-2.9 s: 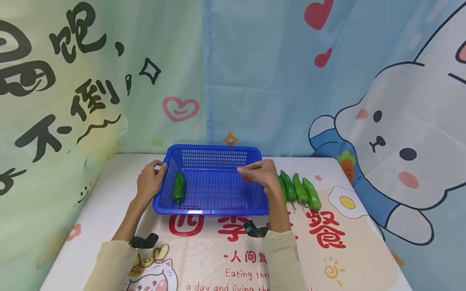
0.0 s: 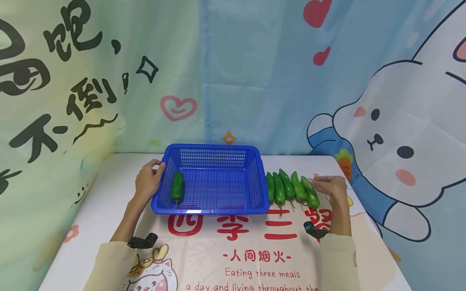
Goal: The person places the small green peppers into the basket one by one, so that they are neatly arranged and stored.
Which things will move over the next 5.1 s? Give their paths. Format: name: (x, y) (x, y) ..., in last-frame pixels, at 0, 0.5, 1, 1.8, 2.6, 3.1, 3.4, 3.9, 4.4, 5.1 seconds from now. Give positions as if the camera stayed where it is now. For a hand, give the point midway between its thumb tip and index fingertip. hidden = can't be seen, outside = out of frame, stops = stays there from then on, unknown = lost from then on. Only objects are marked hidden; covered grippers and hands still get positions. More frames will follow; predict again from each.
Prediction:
plump light green pepper: (310, 193) (310, 193) (310, 193) (310, 193) (312, 191) (312, 189) (311, 187) (310, 185) (307, 184) (300, 183)
right hand: (317, 177) (319, 184) (316, 186) (315, 187) (318, 185) (319, 183) (320, 182) (319, 180) (316, 179) (309, 177)

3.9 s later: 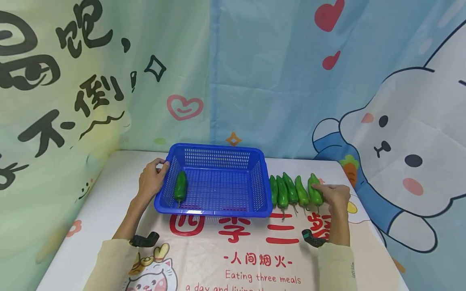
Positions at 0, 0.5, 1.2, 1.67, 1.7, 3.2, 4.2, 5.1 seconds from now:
plump light green pepper: (315, 190) (311, 189) (304, 187) (301, 186) (301, 186) (285, 181) (275, 179) (264, 178)
right hand: (323, 185) (320, 184) (313, 182) (308, 180) (308, 180) (291, 175) (281, 172) (271, 171)

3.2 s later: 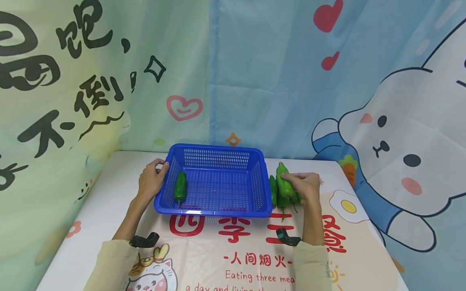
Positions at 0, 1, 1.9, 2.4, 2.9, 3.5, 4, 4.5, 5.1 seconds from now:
plump light green pepper: (285, 181) (274, 179) (264, 178) (258, 177) (254, 178) (248, 178) (241, 179) (236, 180) (230, 181)
right hand: (291, 175) (281, 172) (270, 171) (264, 172) (260, 172) (255, 172) (248, 173) (243, 175) (237, 177)

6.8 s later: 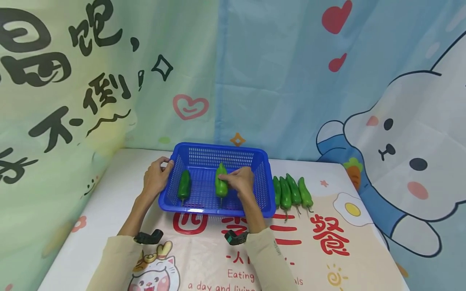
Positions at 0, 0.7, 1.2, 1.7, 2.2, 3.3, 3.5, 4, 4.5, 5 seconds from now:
plump light green pepper: (221, 180) (213, 180) (206, 179) (202, 181) (200, 182) (196, 186) stops
right hand: (230, 177) (221, 176) (216, 174) (212, 174) (211, 175) (207, 177) (206, 177) (206, 176) (211, 175) (222, 168)

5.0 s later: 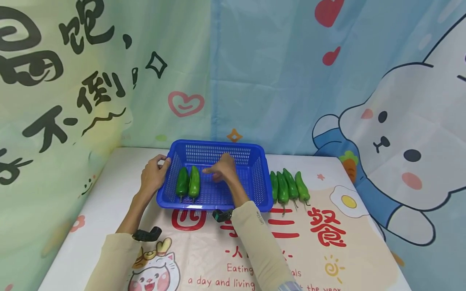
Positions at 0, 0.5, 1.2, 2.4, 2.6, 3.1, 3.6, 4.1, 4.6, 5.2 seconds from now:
right hand: (220, 165) (231, 161) (240, 163) (257, 164) (263, 165) (274, 165) (286, 167) (297, 172) (307, 175) (317, 178)

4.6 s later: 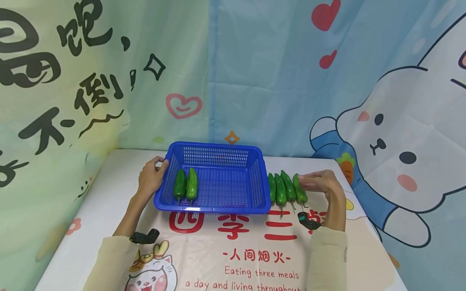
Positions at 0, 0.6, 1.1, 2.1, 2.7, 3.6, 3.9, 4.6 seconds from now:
right hand: (305, 177) (315, 180) (311, 185) stops

